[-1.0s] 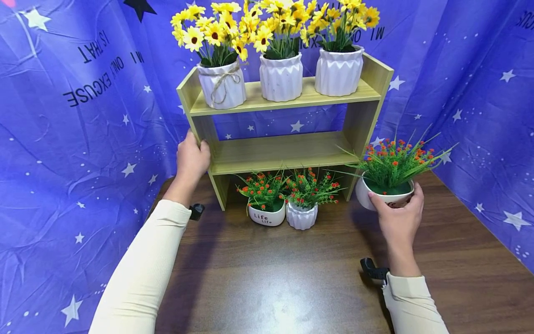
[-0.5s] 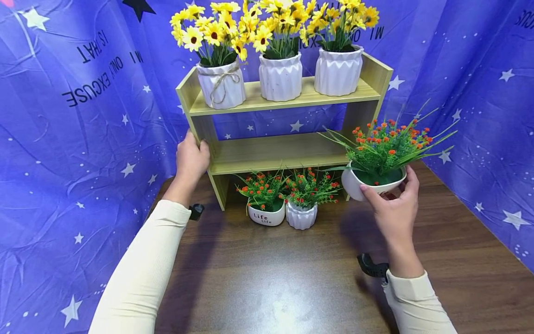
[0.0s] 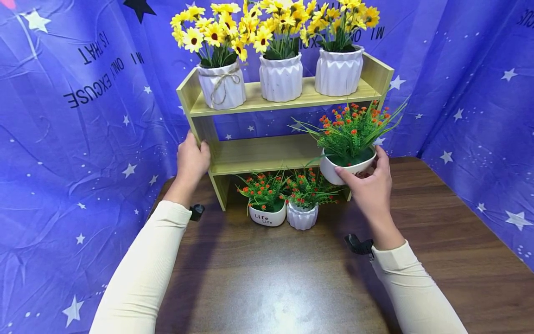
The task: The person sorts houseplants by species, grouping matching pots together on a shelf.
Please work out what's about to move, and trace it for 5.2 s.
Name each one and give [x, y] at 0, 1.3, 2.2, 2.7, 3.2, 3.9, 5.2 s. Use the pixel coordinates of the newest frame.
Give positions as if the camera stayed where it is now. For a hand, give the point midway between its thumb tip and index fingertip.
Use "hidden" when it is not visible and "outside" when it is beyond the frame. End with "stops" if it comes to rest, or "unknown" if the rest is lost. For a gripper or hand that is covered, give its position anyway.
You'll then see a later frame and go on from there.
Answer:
orange-flowered plant in oval white Life pot: [349, 154] [331, 137] stops
right hand: [358, 155] [338, 136] [347, 136] [355, 180] [338, 205] [311, 215] [306, 202]

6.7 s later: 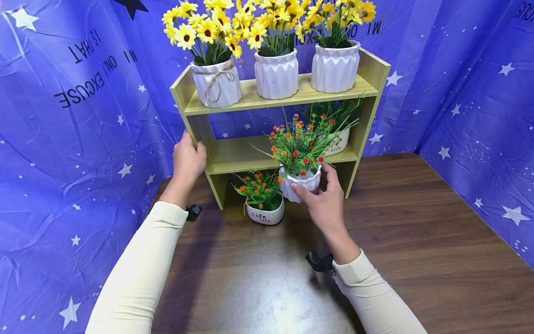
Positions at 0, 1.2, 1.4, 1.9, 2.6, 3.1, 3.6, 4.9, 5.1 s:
orange-flowered plant in ribbed white pot: [299, 170] [277, 141] [275, 140] [274, 136] stops
right hand: [304, 175] [281, 141] [280, 138] [279, 134] [286, 134] [307, 165] [285, 202] [273, 204] [273, 206]

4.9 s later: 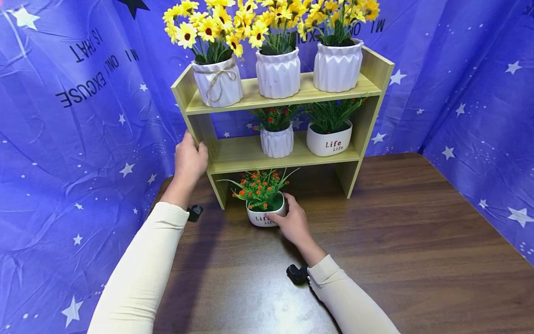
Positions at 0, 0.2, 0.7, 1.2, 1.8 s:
orange-flowered plant in oval white Life pot: [264, 202] [264, 202] [259, 187] [243, 159] [234, 153]
right hand: [274, 204] [275, 206] [272, 190] [256, 161] [246, 153]

